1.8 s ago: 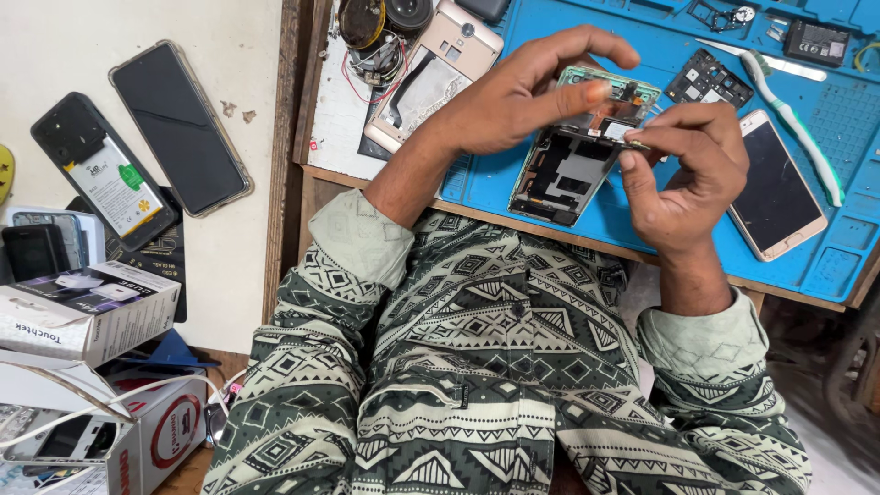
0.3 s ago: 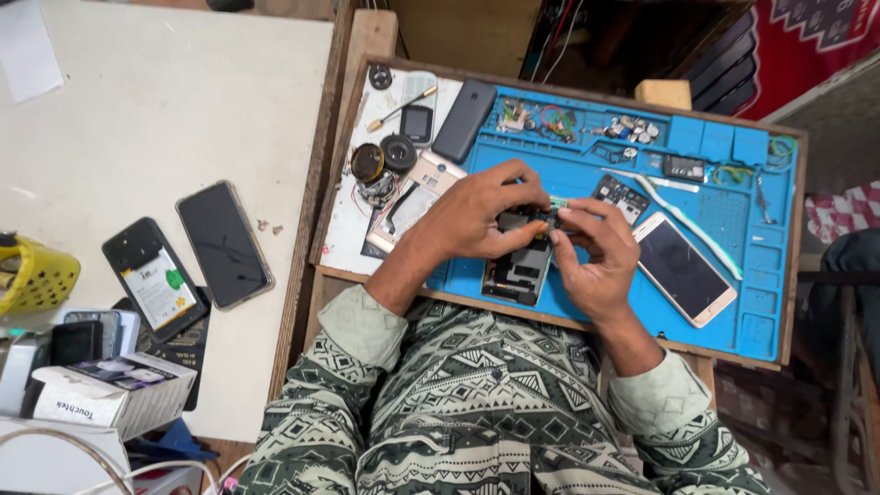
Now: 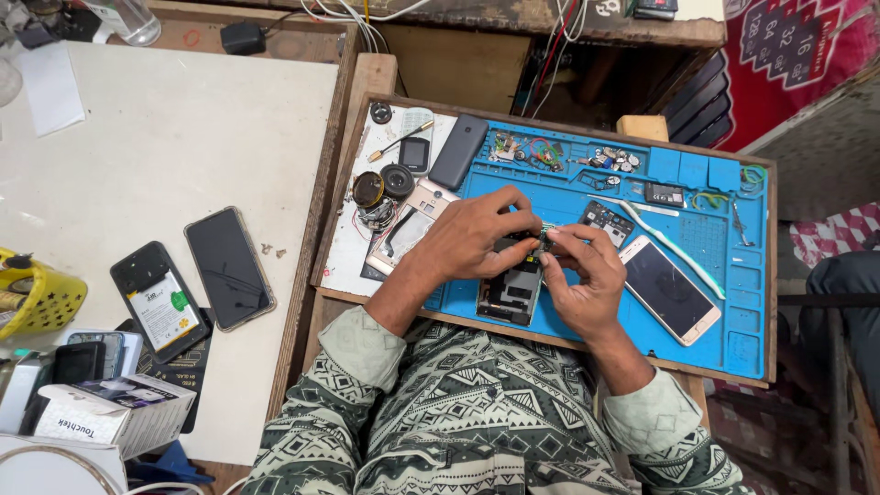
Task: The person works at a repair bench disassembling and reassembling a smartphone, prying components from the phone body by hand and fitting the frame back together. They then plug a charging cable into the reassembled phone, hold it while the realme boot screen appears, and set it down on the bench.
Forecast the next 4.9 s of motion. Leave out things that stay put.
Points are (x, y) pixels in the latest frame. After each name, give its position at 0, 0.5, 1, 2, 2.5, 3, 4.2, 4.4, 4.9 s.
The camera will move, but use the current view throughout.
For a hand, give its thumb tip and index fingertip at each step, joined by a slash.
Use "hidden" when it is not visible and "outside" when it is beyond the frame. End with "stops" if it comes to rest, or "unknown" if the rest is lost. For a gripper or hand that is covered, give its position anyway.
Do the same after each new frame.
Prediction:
opened smartphone body with exposed circuit board: (514, 278) (520, 284) (520, 260) (518, 254) (524, 252) (525, 253) (538, 299) (534, 306) (547, 301)
left hand: (533, 250)/(532, 231) (543, 248)/(544, 230) (539, 236)/(543, 211) (526, 230)/(522, 206) (524, 225)/(526, 227) (528, 229)/(527, 224) (567, 265)/(561, 256) (566, 276)/(557, 269) (577, 266)/(566, 265)
right hand: (544, 255)/(551, 232) (554, 255)/(561, 235) (545, 247)/(555, 222) (545, 233)/(553, 216) (552, 233)/(562, 214) (548, 240)/(560, 214) (578, 246)/(572, 241) (578, 253)/(574, 249) (591, 256)/(597, 247)

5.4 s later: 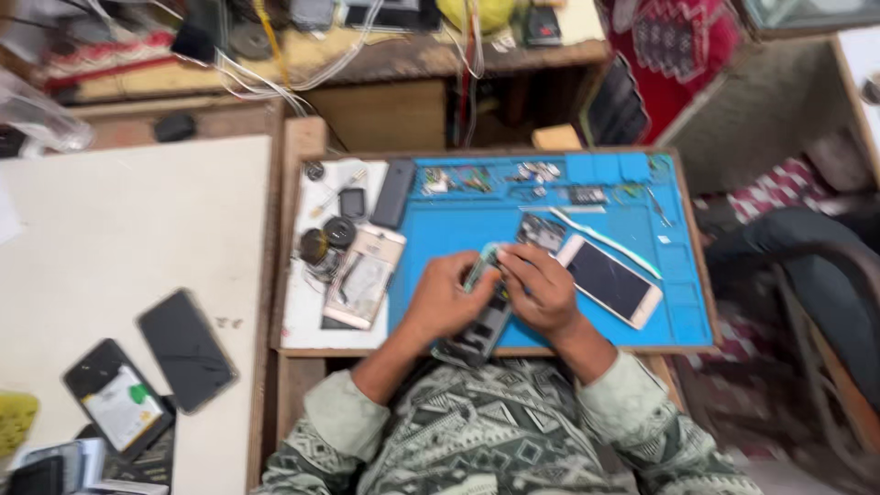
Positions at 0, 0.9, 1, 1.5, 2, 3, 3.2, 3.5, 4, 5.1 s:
opened smartphone body with exposed circuit board: (478, 313) (480, 296) (480, 297) (478, 299) (475, 302) (448, 347) (449, 347) (453, 342) (468, 332) (470, 302)
left hand: (497, 270)/(488, 273) (491, 271)/(486, 267) (491, 270)/(485, 270) (489, 270)/(484, 270) (486, 271)/(483, 264) (457, 300)/(460, 300) (457, 302)/(460, 299) (465, 296)/(466, 295) (481, 284)/(483, 286) (478, 269)/(478, 268)
right hand: (506, 263)/(504, 250) (497, 260)/(503, 254) (497, 258)/(503, 251) (497, 261)/(497, 252) (500, 259)/(492, 254) (471, 299)/(459, 288) (474, 300)/(462, 289) (481, 296)/(472, 284) (490, 287)/(489, 273) (486, 258)/(491, 253)

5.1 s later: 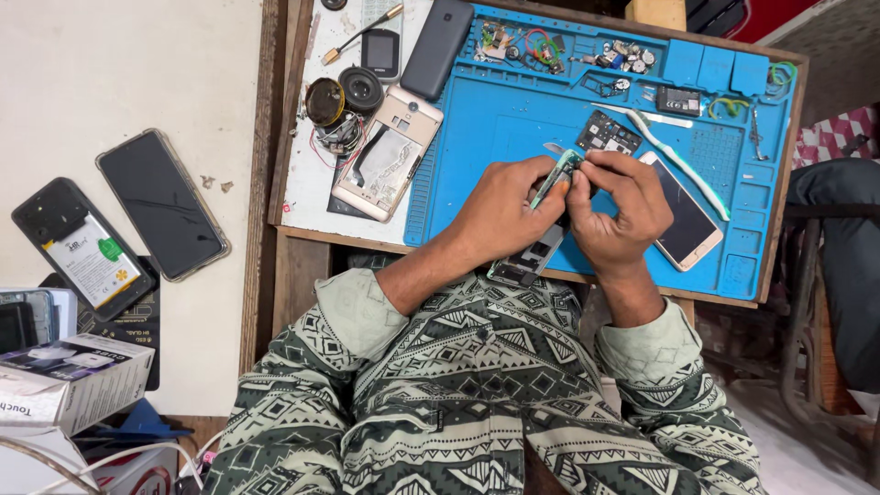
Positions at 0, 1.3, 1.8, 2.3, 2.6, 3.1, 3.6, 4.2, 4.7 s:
opened smartphone body with exposed circuit board: (540, 224) (544, 218) (547, 221) (543, 228) (543, 245) (550, 167) (538, 108) (532, 90) (546, 76)
left hand: (566, 185)/(561, 183) (563, 177)/(557, 179) (564, 183)/(560, 184) (571, 185)/(562, 180) (575, 199)/(570, 196) (568, 100)/(554, 118) outside/(562, 3) outside outside/(538, 1)
right hand: (577, 171)/(587, 167) (565, 165)/(577, 159) (568, 167)/(574, 161) (581, 173)/(590, 165) (581, 188)/(588, 176) (578, 105)/(584, 68) (570, 30)/(575, 15) (557, 27)/(561, 4) outside

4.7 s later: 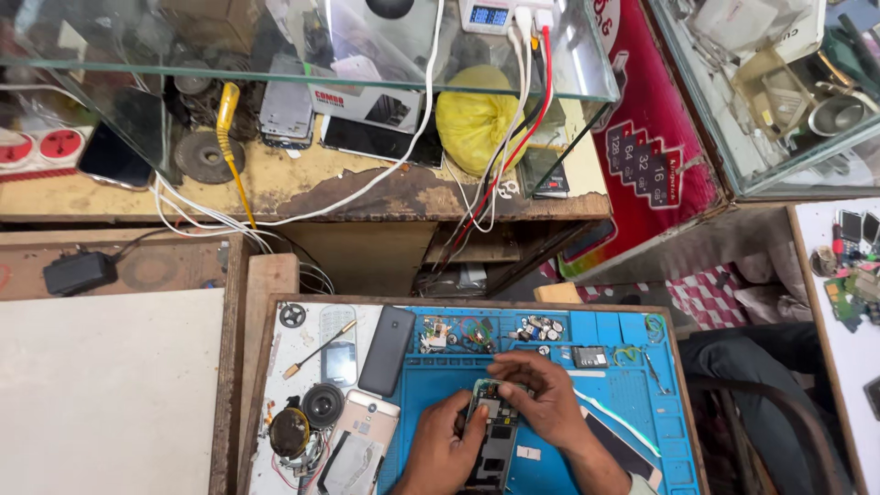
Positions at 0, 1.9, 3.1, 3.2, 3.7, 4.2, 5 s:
opened smartphone body with exposed circuit board: (492, 440) (489, 458) stops
cream realme phone in black case: hidden hidden (315, 383) (311, 384) (296, 364) (280, 366) (332, 355)
white charging cable: (500, 172) (500, 172) (466, 228) (463, 232) (474, 229) (530, 243) (652, 281)
red charging cable: (523, 144) (523, 144) (484, 214) (479, 215) (473, 218) (529, 232) (637, 266)
left hand: (485, 406)/(478, 418) (492, 444)/(482, 407) (244, 397)/(338, 324) (238, 395)/(337, 326) (231, 366)/(298, 333) (211, 377)/(283, 341) (279, 357)/(340, 305)

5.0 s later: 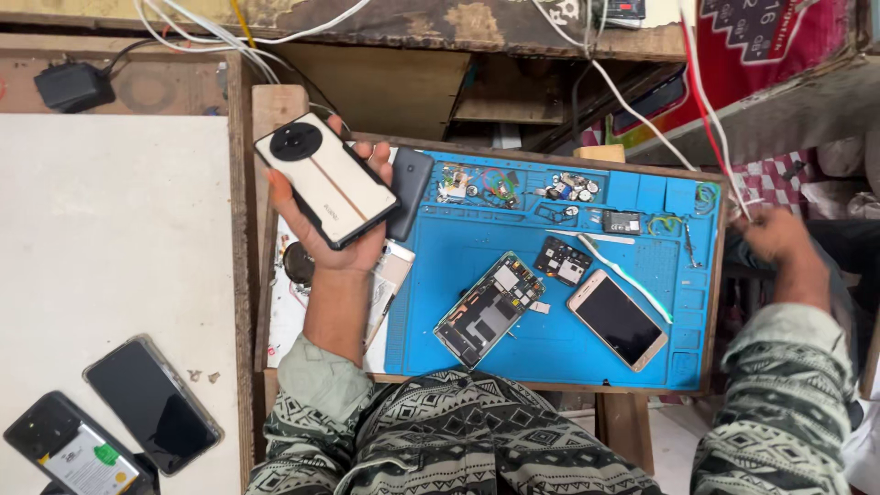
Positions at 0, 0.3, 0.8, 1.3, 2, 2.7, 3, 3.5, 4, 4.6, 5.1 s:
cream realme phone in black case: (327, 179) (405, 187) (728, 166) (665, 119) (637, 116) (476, 120) (370, 144) (316, 156) (289, 165) (286, 172) (296, 174)
white charging cable: (720, 144) (766, 167) (779, 182) (823, 168) (836, 119) (588, 147) (566, 94) (378, 190) (374, 197) (370, 206) (377, 211)
red charging cable: (707, 124) (747, 156) (802, 199) (861, 178) outside (652, 129) (488, 43) stops
left hand: (265, 172)/(336, 122) (407, 191)/(443, 128) (751, 196)/(764, 155) (698, 136)/(690, 104) (681, 115)/(663, 93) (452, 82)/(516, 71) (316, 123)/(385, 99) (257, 143)/(320, 107) (232, 159)/(281, 97) (244, 168)/(274, 105) (268, 166)/(295, 105)
right hand: (707, 205)/(725, 203) (802, 203)/(816, 212) (795, 197)/(829, 166) outside outside (698, 113)/(696, 104) (580, 108)/(582, 97) (379, 196)/(380, 180) (371, 213)/(382, 195) (379, 217)/(371, 215) (390, 219)/(378, 220)

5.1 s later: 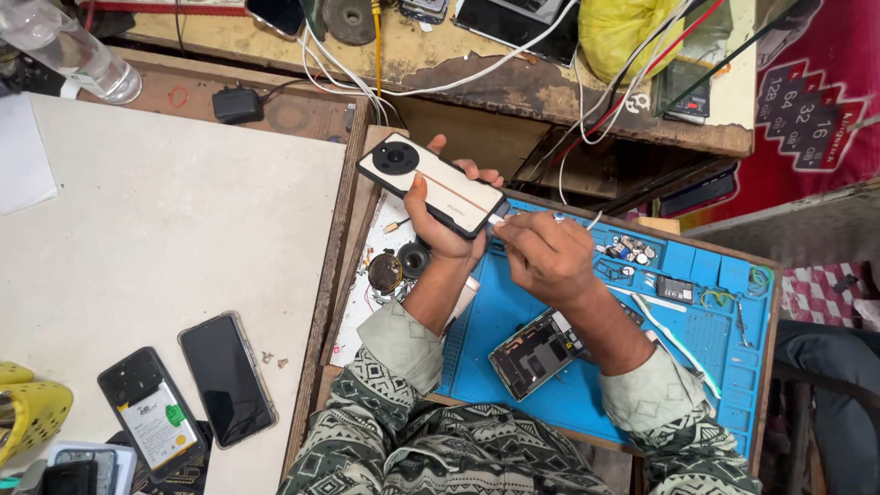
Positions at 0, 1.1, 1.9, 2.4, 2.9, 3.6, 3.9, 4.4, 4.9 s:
cream realme phone in black case: (432, 187) (435, 196) (459, 192) (462, 193) (511, 184) (525, 158) (507, 145) stops
white charging cable: (499, 221) (503, 230) (540, 222) (542, 222) (564, 178) (591, 210) (572, 196) stops
left hand: (416, 177)/(442, 137) (425, 187)/(447, 149) (471, 204)/(459, 148) (474, 203)/(468, 152) (518, 196)/(491, 150) (510, 177)/(508, 163) (496, 170)/(490, 149) stops
right hand: (505, 231)/(501, 228) (506, 235)/(513, 231) (530, 225)/(537, 217) (533, 225)/(538, 214) (550, 210)/(560, 201) (569, 209)/(577, 201) (574, 202)/(578, 194) (571, 197)/(575, 197) (569, 197)/(571, 199)

